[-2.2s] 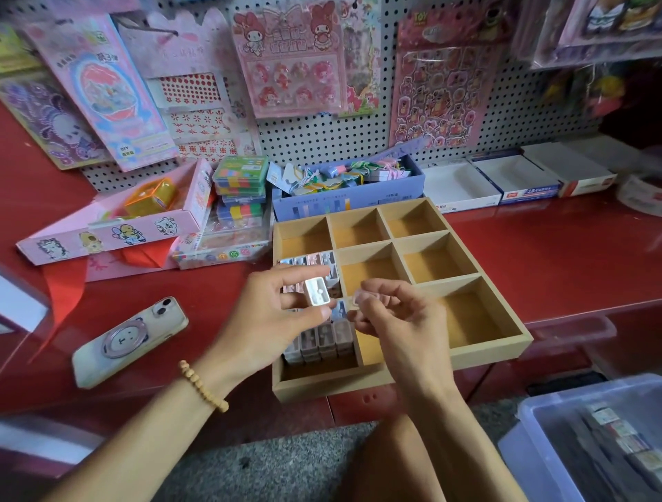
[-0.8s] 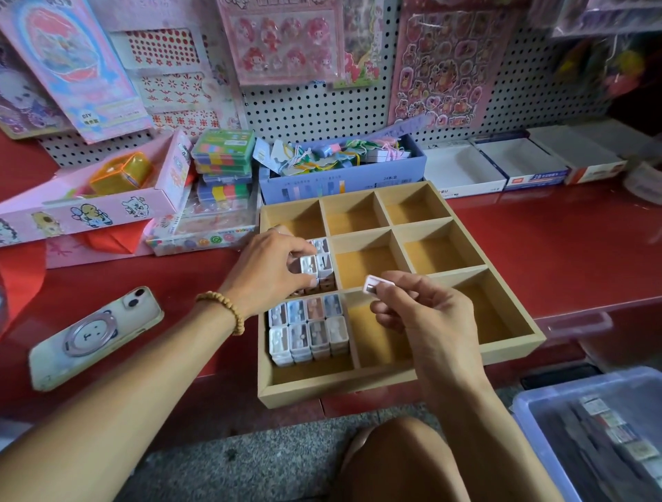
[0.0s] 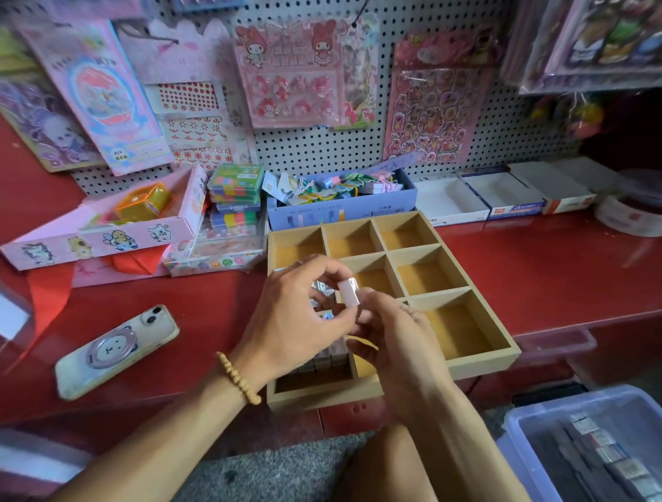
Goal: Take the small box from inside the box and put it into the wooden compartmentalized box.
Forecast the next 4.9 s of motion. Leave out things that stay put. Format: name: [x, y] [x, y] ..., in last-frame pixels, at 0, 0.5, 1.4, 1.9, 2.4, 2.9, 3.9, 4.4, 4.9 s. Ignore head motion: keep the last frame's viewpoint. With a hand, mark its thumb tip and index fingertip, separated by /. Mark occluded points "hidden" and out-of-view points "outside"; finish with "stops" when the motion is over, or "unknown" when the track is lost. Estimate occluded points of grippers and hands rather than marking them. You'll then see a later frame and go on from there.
small pink box-shaped sharpener: [349, 292] [352, 301] [298, 289] [298, 287] [335, 320] hidden hidden hidden hidden
left hand: [355, 304]/[352, 278] [357, 317]/[363, 288] [304, 303]/[301, 281] [313, 290]/[308, 278] [560, 454]/[552, 431] outside [602, 496]/[589, 484] [599, 498]/[589, 487] outside/[593, 489]
right hand: [357, 292]/[352, 302] [350, 300]/[343, 302] [405, 299]/[395, 304] [412, 302]/[403, 307] [626, 405]/[615, 407] outside outside/[527, 501] outside/[515, 495] outside

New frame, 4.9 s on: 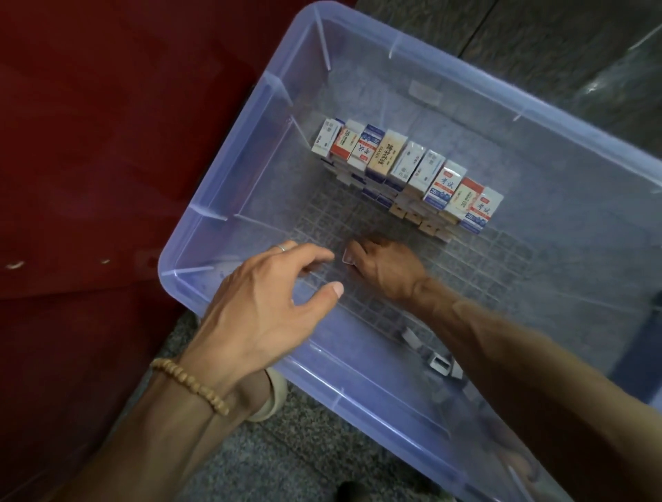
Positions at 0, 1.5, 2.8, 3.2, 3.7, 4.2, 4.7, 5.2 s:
small white box-shaped sharpener: [441, 363] [445, 361] outside hidden hidden hidden hidden hidden
small white box-shaped sharpener: hidden [427, 355] [659, 278] hidden hidden hidden hidden hidden
small pink box-shaped sharpener: [349, 257] outside hidden hidden hidden hidden hidden hidden
left hand: [342, 284]/[336, 253] [413, 343]/[453, 355] outside unknown
right hand: [351, 262]/[357, 255] outside unknown

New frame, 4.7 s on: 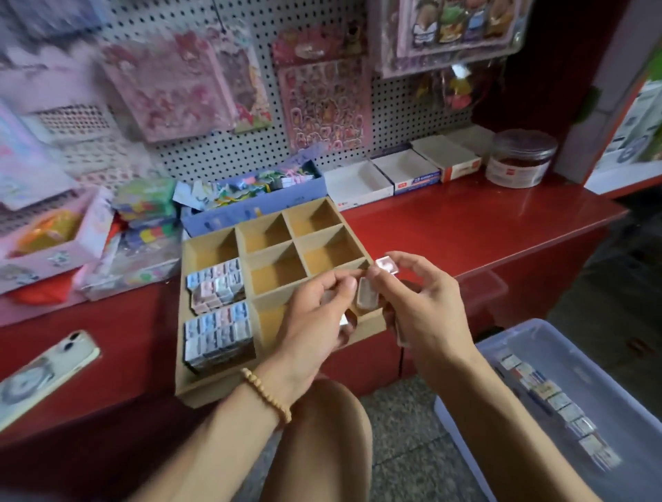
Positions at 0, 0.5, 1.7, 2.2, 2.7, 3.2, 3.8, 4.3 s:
small white box-shaped sharpener: [367, 294] [259, 287] [161, 253] [216, 233] [208, 235] [222, 240] [227, 247] [227, 246]
small white box-shaped sharpener: [342, 320] [227, 289] [175, 277] [220, 258] stops
small pink box-shaped sharpener: [386, 266] [285, 261] [272, 258] [286, 245] [292, 247] stops
small white box-shaped sharpener: hidden hidden [293, 303] [304, 286] stops
left hand: [354, 277]/[373, 275] [275, 303]/[265, 279] [178, 268]/[184, 249] [229, 236]/[228, 236] [228, 251]/[221, 234] [233, 250]/[230, 237] [218, 247]/[231, 239] [228, 235]/[229, 238]
right hand: [376, 266]/[379, 261] [271, 260]/[277, 259] [262, 253]/[264, 254] [276, 240]/[278, 242] [283, 244]/[283, 246] stops

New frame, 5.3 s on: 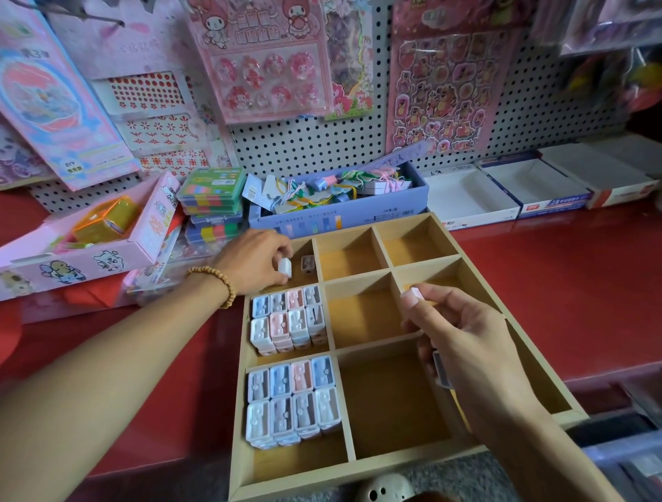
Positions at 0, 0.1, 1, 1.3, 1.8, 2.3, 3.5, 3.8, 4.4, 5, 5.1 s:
small pink box-shaped sharpener: [416, 295] [416, 294] [365, 292] [305, 264] [294, 263] stops
small pink box-shaped sharpener: hidden hidden [386, 308] [386, 292] [399, 306] [401, 313] [337, 270] [289, 261] [305, 250] hidden hidden
small white box-shaped sharpener: hidden hidden hidden hidden hidden hidden [408, 318] [394, 301] [386, 302] stops
small white box-shaped sharpener: hidden hidden hidden hidden hidden hidden [421, 330] [404, 321] hidden hidden hidden
small white box-shaped sharpener: [442, 370] [441, 369] hidden hidden hidden hidden [394, 343] [405, 358] [417, 357] stops
left hand: [290, 279]/[292, 258] [286, 279]/[286, 264] [346, 273]/[341, 276] [309, 264]/[306, 261] [281, 258]/[286, 259] [290, 268]/[285, 259] [346, 286]/[336, 270] [298, 270]/[293, 258] [305, 257]/[305, 246] [363, 289]/[368, 262] [383, 325]/[388, 281]
right hand: [408, 290]/[401, 291] [409, 289]/[401, 291] [351, 307]/[352, 273] [350, 284]/[365, 247] [365, 294]/[371, 284] [365, 296]/[374, 306] [405, 284]/[389, 285] [381, 302]/[376, 294] [382, 288]/[381, 294] [377, 291]/[388, 304] [377, 288]/[385, 299]

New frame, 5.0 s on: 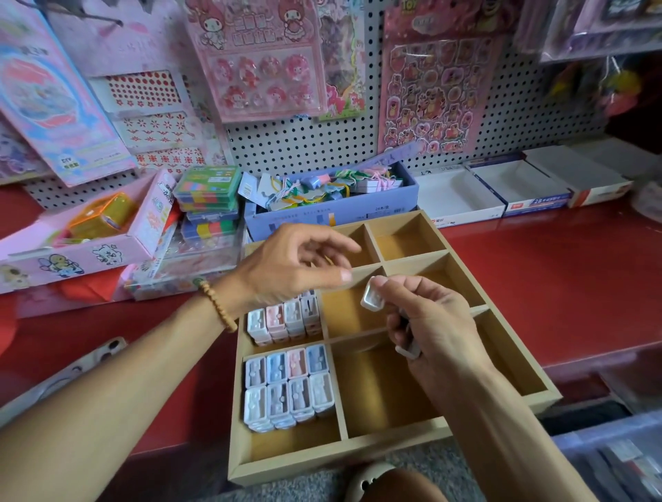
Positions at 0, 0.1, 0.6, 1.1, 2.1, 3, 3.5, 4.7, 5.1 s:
small white box-shaped sharpener: [373, 294] [374, 289] [365, 285] [271, 248] hidden [288, 249] [288, 249] hidden hidden
small white box-shaped sharpener: hidden hidden hidden [390, 279] [366, 274] [317, 250] [270, 253] hidden hidden
small white box-shaped sharpener: [409, 347] [407, 345] [404, 340] [405, 331] [406, 341] [389, 315] [363, 295] [349, 285] [287, 242]
left hand: [355, 280]/[360, 255] [374, 313]/[379, 273] [368, 306]/[373, 279] [285, 265]/[274, 243] [374, 299]/[381, 260] [333, 268]/[333, 237] [285, 263]/[278, 236] [357, 303]/[362, 275] [301, 256]/[292, 238]
right hand: [368, 281]/[379, 293] [368, 279]/[376, 289] [372, 267]/[387, 287] [391, 259]/[369, 273] [378, 258]/[373, 304] [388, 290]/[372, 263] [360, 296]/[360, 267] [347, 274]/[356, 263] [372, 251]/[364, 254]

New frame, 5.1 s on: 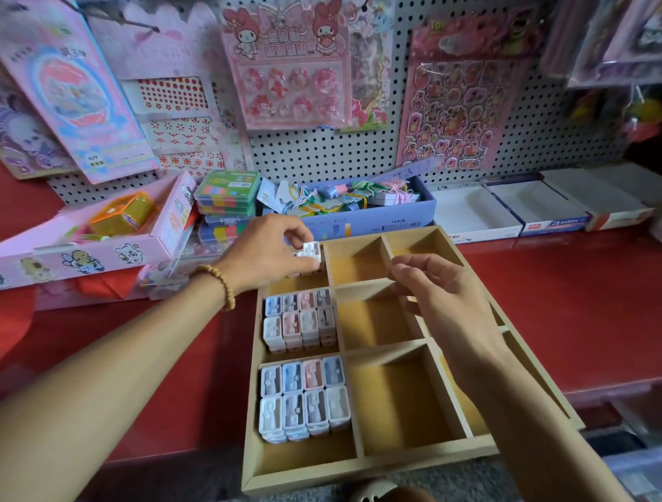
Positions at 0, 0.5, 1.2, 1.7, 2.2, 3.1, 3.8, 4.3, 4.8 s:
small white box-shaped sharpener: [308, 252] [317, 250] [356, 273] [447, 328] hidden hidden hidden hidden hidden
left hand: [319, 265]/[311, 247] [323, 256]/[318, 238] [376, 286]/[383, 274] outside outside outside outside outside outside
right hand: [395, 266]/[386, 268] [425, 275]/[413, 269] [497, 310]/[480, 299] outside outside outside outside outside outside

